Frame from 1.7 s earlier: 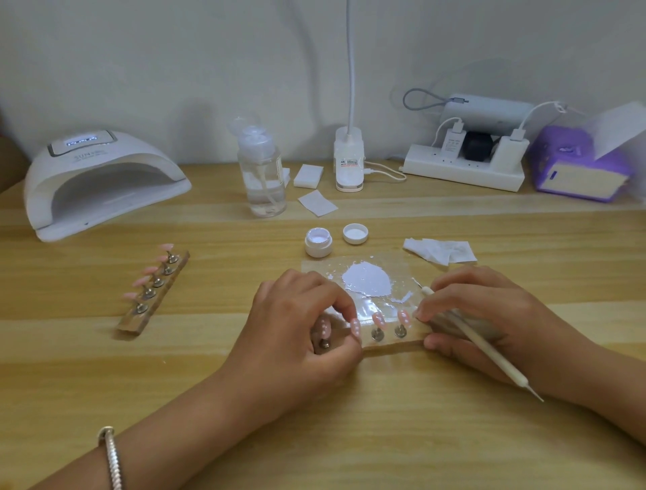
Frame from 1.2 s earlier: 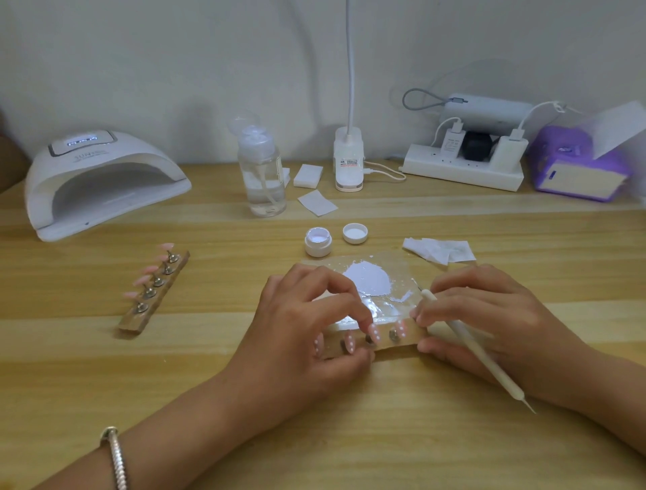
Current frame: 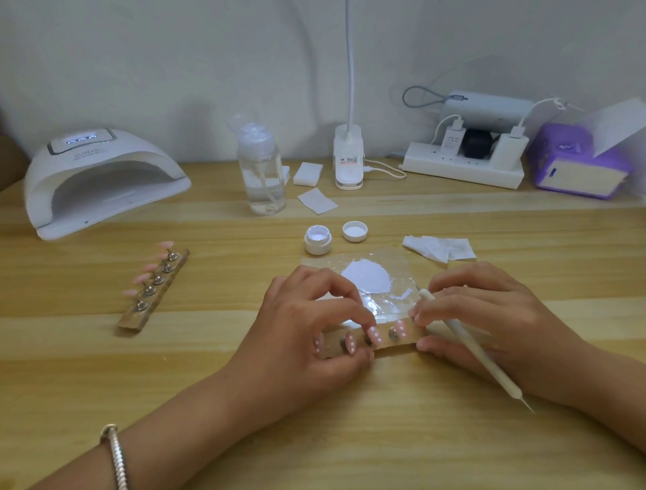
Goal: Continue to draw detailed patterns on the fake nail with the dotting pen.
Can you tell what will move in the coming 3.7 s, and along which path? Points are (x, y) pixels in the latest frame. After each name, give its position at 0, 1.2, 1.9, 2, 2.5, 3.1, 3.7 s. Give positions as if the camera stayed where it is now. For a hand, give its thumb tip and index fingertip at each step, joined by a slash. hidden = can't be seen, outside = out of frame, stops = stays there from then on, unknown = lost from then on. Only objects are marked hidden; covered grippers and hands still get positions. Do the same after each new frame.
white dotting pen: (472, 346) (450, 312) (438, 329) stops
wooden holder with four dotted nails: (369, 340) (377, 358) stops
left hand: (369, 349)/(380, 336) (379, 370)/(376, 355) (377, 369)/(382, 332) (377, 369)/(382, 330) (353, 386)/(352, 348) (355, 373)/(342, 356) (363, 369)/(356, 365)
right hand: (419, 333)/(420, 318) (449, 293)/(421, 281) (456, 304)/(416, 294) (454, 304)/(417, 293) (447, 292)/(430, 289) (402, 366)/(411, 351) (384, 366)/(401, 359)

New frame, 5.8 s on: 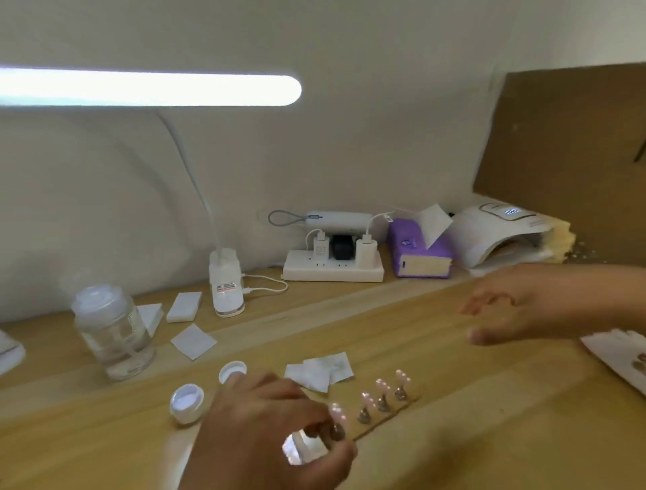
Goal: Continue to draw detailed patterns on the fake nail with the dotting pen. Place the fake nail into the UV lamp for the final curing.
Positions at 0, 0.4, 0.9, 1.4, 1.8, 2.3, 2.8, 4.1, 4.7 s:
wooden holder with four dotted nails: (368, 416) (461, 329) (478, 308) (478, 305) (476, 306) (475, 307) (475, 306) (502, 285) (523, 274)
wooden holder with decorated nails: (508, 253) (508, 253) (514, 251) (519, 250) (523, 249) (553, 253) hidden hidden hidden
left hand: (352, 455)/(337, 453) (463, 330)/(441, 348) (468, 313)/(454, 312) (468, 312)/(455, 309) (466, 312)/(453, 308) (465, 312)/(451, 309) (457, 309)/(447, 305) (450, 310)/(436, 291) (453, 312)/(440, 295)
right hand: (449, 335)/(451, 324) (520, 267)/(532, 261) (485, 254)/(497, 252) (486, 250)/(500, 260) (499, 259)/(519, 270) (542, 271)/(540, 273) (524, 266)/(547, 262) (509, 307)/(525, 304) (514, 287)/(523, 287)

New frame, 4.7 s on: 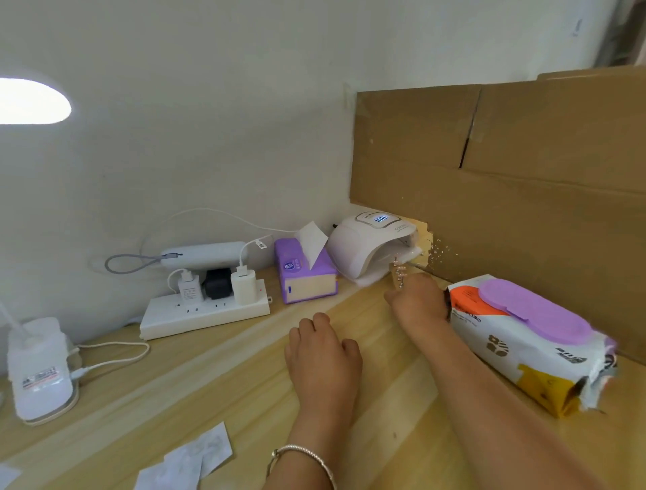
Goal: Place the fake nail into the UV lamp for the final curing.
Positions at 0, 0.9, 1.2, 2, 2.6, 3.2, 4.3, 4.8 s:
wooden holder with four dotted nails: (400, 278) (385, 258) (387, 253) (389, 252) (389, 251) (389, 252) hidden hidden
left hand: (342, 334)/(328, 317) (351, 348)/(343, 343) (349, 339)/(339, 334) (351, 348)/(341, 344) (347, 333)/(337, 327) (348, 340)/(339, 333) (355, 356)/(340, 345) (353, 367)/(333, 348)
right hand: (394, 292)/(402, 290) (374, 262)/(391, 266) (383, 262)/(389, 265) (386, 271)/(382, 262) (384, 270)/(380, 255) (384, 274)/(377, 263) (377, 222)/(366, 214) (337, 251)/(337, 250)

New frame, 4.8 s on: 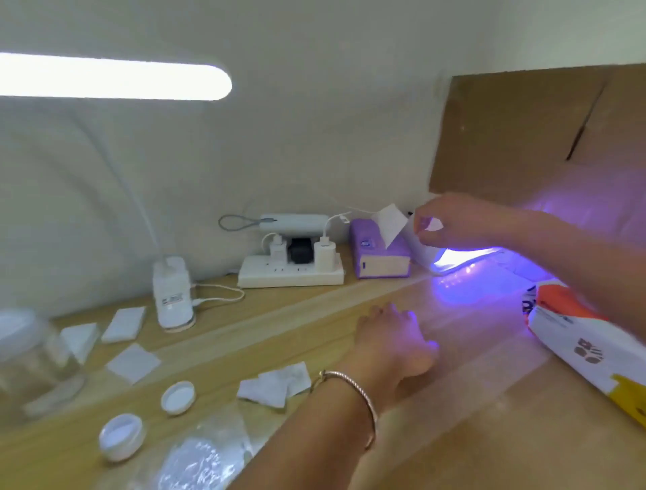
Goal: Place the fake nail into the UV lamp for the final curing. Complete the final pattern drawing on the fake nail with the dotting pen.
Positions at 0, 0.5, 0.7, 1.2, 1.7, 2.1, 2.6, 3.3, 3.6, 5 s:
white dotting pen: hidden outside outside (279, 447) (215, 417) (222, 414) (223, 417) (222, 416) (225, 411) hidden
single pink fake nail on metal stand: hidden outside outside outside outside outside outside outside outside (141, 479)
left hand: (424, 341)/(404, 322) outside outside outside outside outside outside outside outside outside/(143, 486)
right hand: (420, 231)/(419, 231) (301, 451)/(280, 466) (293, 469)/(262, 460) (256, 416)/(235, 404) (205, 431)/(197, 432) (215, 428)/(207, 431) (217, 430)/(203, 437) (215, 426)/(204, 435) (218, 418)/(206, 426) unknown

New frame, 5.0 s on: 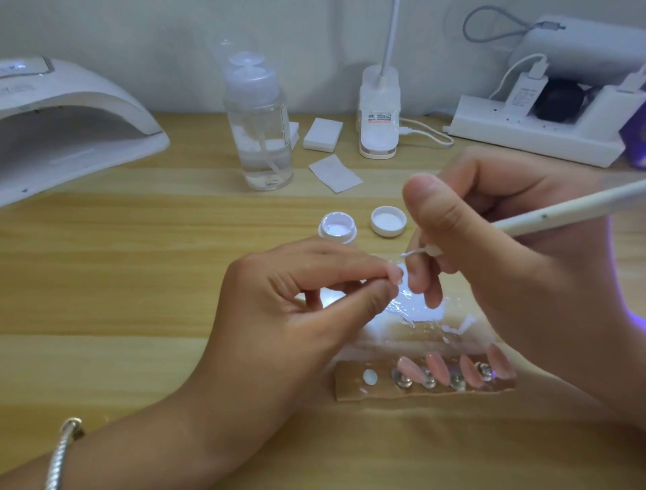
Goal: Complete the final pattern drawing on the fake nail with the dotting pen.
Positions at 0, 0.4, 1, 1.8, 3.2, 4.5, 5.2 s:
white dotting pen: hidden hidden (523, 214) (565, 167) hidden hidden (483, 210)

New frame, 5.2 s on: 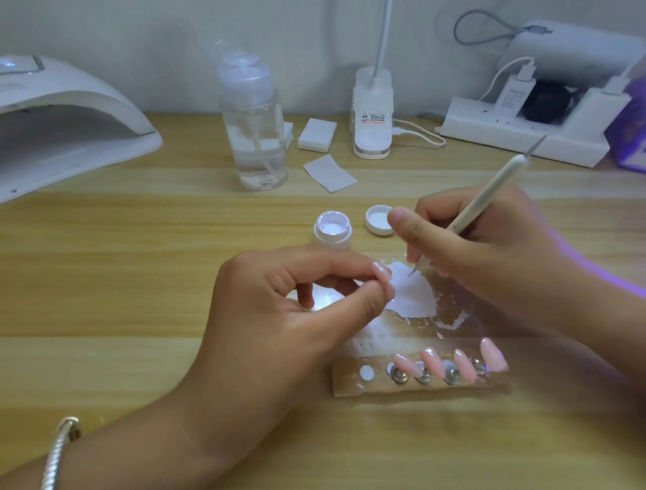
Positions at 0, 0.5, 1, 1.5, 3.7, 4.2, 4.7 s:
white dotting pen: (474, 208) (469, 216) (471, 217) (543, 183) hidden hidden hidden
left hand: (391, 289)/(395, 278) (391, 292)/(398, 296) stops
right hand: (391, 213)/(424, 262) (390, 227)/(429, 265) (390, 224)/(431, 263) (454, 138)/(448, 213) unknown

